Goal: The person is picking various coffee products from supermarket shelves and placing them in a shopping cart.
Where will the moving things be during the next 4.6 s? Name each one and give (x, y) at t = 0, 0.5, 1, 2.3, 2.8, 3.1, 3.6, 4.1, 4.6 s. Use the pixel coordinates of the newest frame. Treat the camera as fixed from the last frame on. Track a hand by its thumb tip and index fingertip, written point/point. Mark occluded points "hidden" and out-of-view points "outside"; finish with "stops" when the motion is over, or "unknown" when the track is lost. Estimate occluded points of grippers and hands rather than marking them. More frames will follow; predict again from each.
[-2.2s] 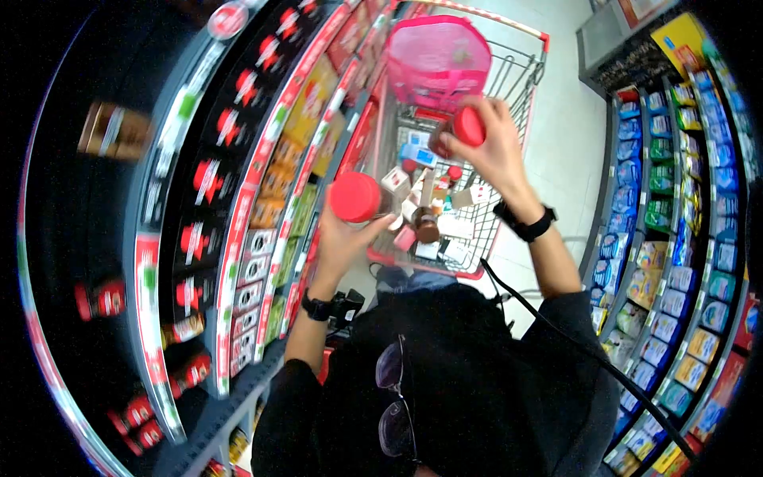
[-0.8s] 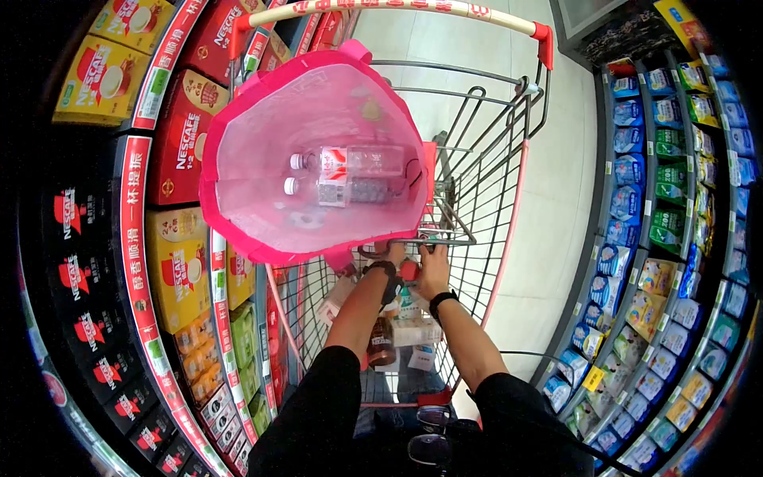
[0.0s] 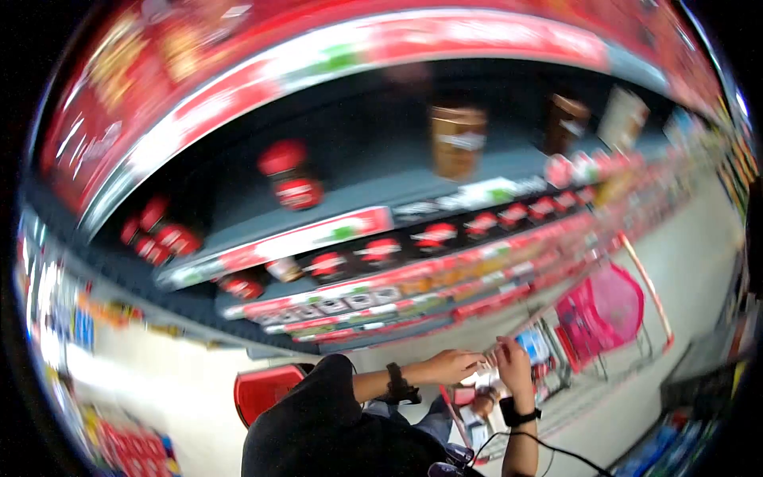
red-lidded Nescafe coffee jar: (170, 230) (170, 230) (167, 227) (532, 386) (529, 351) (522, 344) hidden hidden hidden
left hand: (476, 367)/(481, 359) (160, 279)/(144, 268) (159, 241)/(126, 240) (510, 397)/(516, 383) (479, 394)/(480, 388) (486, 396)/(488, 390) (460, 382)/(464, 375) (285, 325)/(282, 313) (246, 282)/(213, 273)
right hand: (498, 350)/(499, 340) (196, 297)/(186, 277) (149, 242)/(141, 200) (535, 379)/(536, 381) (528, 348)/(540, 348) (524, 359)/(536, 353) (531, 345)/(530, 340) (322, 351)/(315, 334) (244, 267)/(244, 250)

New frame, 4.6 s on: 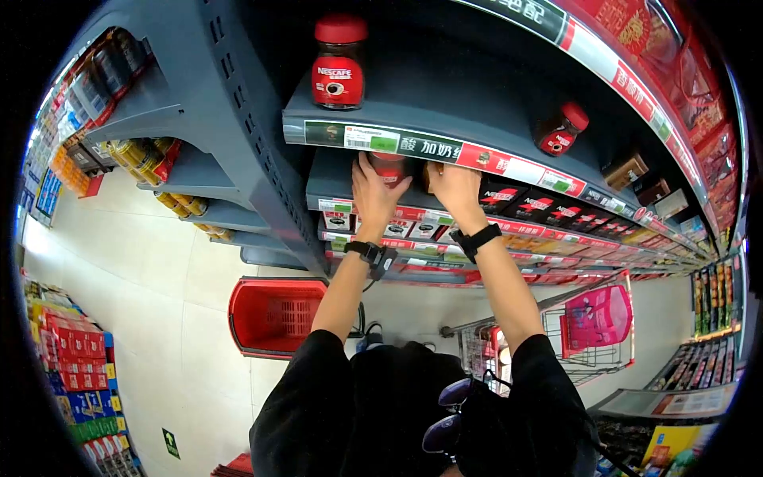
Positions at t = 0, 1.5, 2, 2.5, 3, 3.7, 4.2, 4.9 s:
large red-lidded Nescafe coffee jar: (386, 167) (369, 165) stops
yellow-lidded Coffee-mate jar: (434, 178) (407, 179) (416, 179) (418, 177) (410, 180) (418, 178) (427, 178) (427, 176)
left hand: (406, 179)/(359, 150) (386, 179)/(345, 149) (378, 187)/(338, 157) (368, 211)/(348, 184) (371, 221)/(359, 198) (360, 200)/(343, 176) (363, 205)/(344, 180) (397, 181)/(343, 154)
right hand: (435, 164)/(442, 147) (395, 151)/(415, 139) (415, 166)/(442, 147) (418, 160)/(438, 147) (396, 155)/(406, 140) (406, 161)/(419, 149) (421, 178)/(450, 152) (421, 205)/(457, 179)

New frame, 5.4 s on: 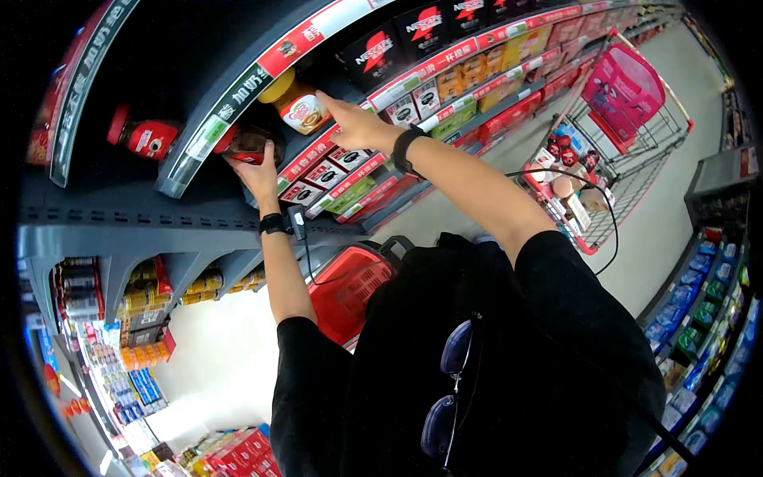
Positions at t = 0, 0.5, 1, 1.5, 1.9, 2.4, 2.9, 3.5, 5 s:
large red-lidded Nescafe coffee jar: (244, 143) (248, 145) (251, 154) (282, 207) (267, 242) (260, 259) (257, 270) (260, 276) (322, 294)
left hand: (272, 139)/(224, 149) (264, 138)/(224, 149) (236, 160)/(235, 159) (271, 226)/(270, 209) (247, 265)/(256, 245) (238, 287)/(249, 261) (235, 300)/(247, 273) (235, 310)/(249, 276) (344, 361)/(233, 329)
right hand: (332, 135)/(322, 92) (327, 143)/(321, 100) (330, 151)/(313, 129) (299, 234)/(286, 182) (310, 286)/(270, 215) (299, 307)/(266, 229) (300, 322)/(260, 242) (307, 336)/(261, 245) (372, 322)/(300, 263)

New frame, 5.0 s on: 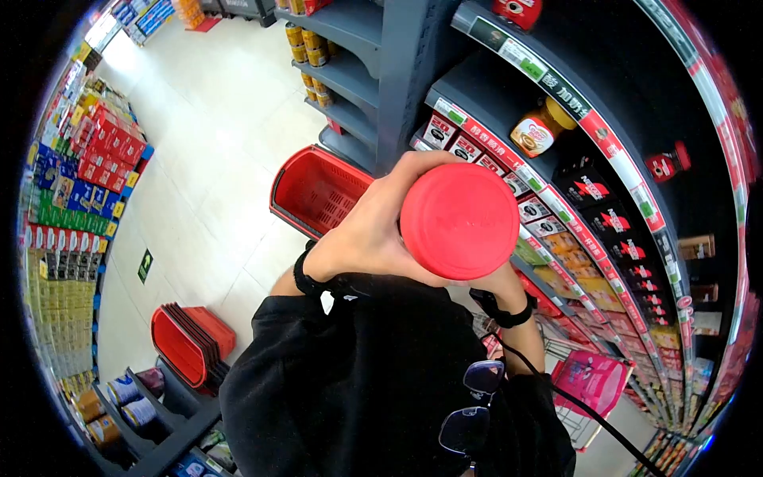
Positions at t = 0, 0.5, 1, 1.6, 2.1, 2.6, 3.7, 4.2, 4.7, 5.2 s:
large red-lidded Nescafe coffee jar: (459, 223) (468, 252) (529, 309) (569, 328) (586, 325) (597, 304) (578, 344) (571, 349) (575, 340) (585, 292)
left hand: (450, 280)/(455, 156) (455, 157)/(489, 183) (522, 230)/(556, 260) (575, 257)/(587, 273) (609, 338)/(637, 230) (608, 327)/(631, 217) (574, 399)/(640, 286) (574, 400)/(635, 272) (587, 389)/(634, 261) (613, 284)/(609, 227)
right hand: (425, 269)/(456, 183) (498, 326)/(520, 252) (560, 357)/(583, 309) (587, 380)/(612, 334) (521, 376)/(591, 322) (535, 360)/(605, 307) (465, 417)/(603, 381) (458, 415)/(599, 387) (463, 409)/(603, 381) (509, 386)/(603, 296)

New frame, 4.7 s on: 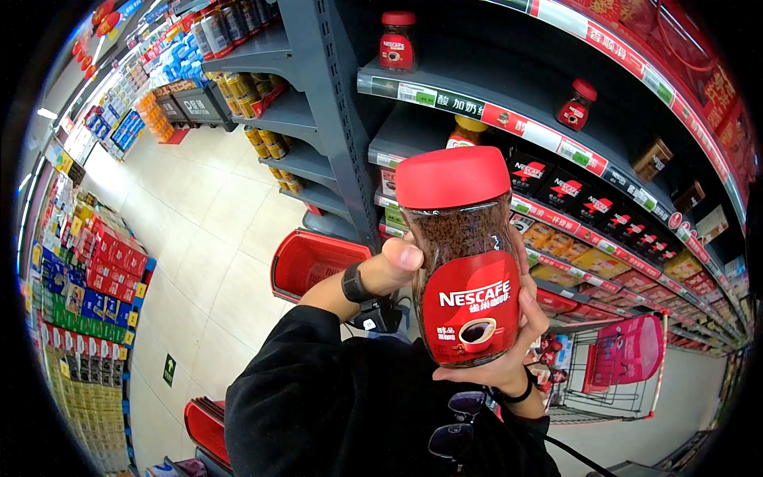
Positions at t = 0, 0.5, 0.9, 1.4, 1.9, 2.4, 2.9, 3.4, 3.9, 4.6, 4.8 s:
large red-lidded Nescafe coffee jar: (463, 259) (480, 230) (543, 236) (558, 252) (552, 257) (560, 274) (565, 287) (565, 298) (571, 315) (573, 334) (577, 337)
left hand: (422, 258)/(509, 185) (479, 205)/(485, 176) (513, 233)/(495, 150) (539, 253)/(524, 151) (528, 263)/(515, 157) (537, 282)/(524, 166) (542, 298)/(541, 182) (542, 310)/(542, 184) (552, 329)/(552, 203) (555, 353)/(564, 228) (560, 357)/(574, 234)
right hand: (425, 370)/(525, 289) (454, 333)/(520, 233) (586, 279)/(508, 248) (590, 297)/(513, 255) (563, 295)/(499, 274) (579, 327)/(505, 284) (568, 317)/(507, 296) (567, 341)/(505, 305) (571, 345)/(509, 323) (572, 346)/(514, 344) (575, 348)/(520, 350)

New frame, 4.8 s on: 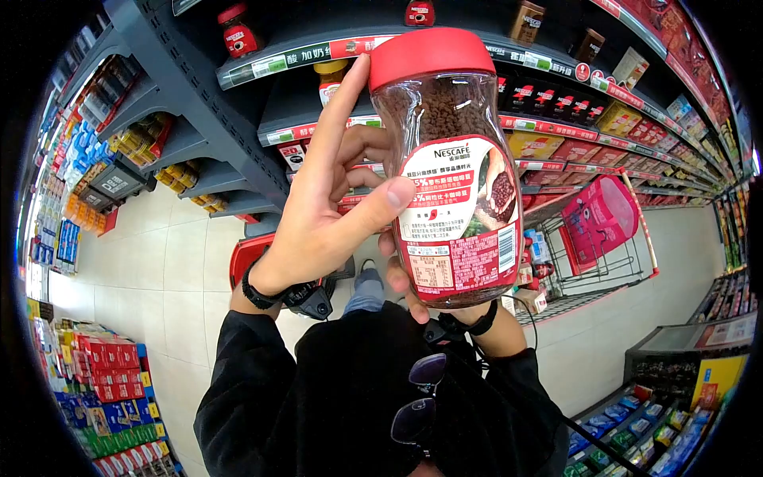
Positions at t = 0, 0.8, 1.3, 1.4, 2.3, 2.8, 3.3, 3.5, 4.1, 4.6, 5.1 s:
large red-lidded Nescafe coffee jar: (447, 168) (498, 174) (508, 170) (489, 156) (175, 160) (170, 200) (323, 312) (415, 354) (485, 439) outside (513, 470)
left hand: (409, 184)/(355, 66) (468, 185)/(428, 56) (467, 174)/(442, 45) (444, 160)/(415, 37) (151, 181)/(141, 128) (138, 215)/(133, 157) (251, 329)/(209, 225) (339, 401)/(276, 276) outside/(378, 373) outside/(525, 465) outside
right hand: (479, 196)/(396, 214) (518, 209)/(438, 211) (531, 215)/(444, 206) (518, 201)/(426, 194) (222, 171)/(180, 204) (223, 216)/(180, 238) (380, 328)/(303, 321) (503, 348)/(368, 339) (556, 470)/(410, 397) outside/(394, 436) outside/(417, 430)

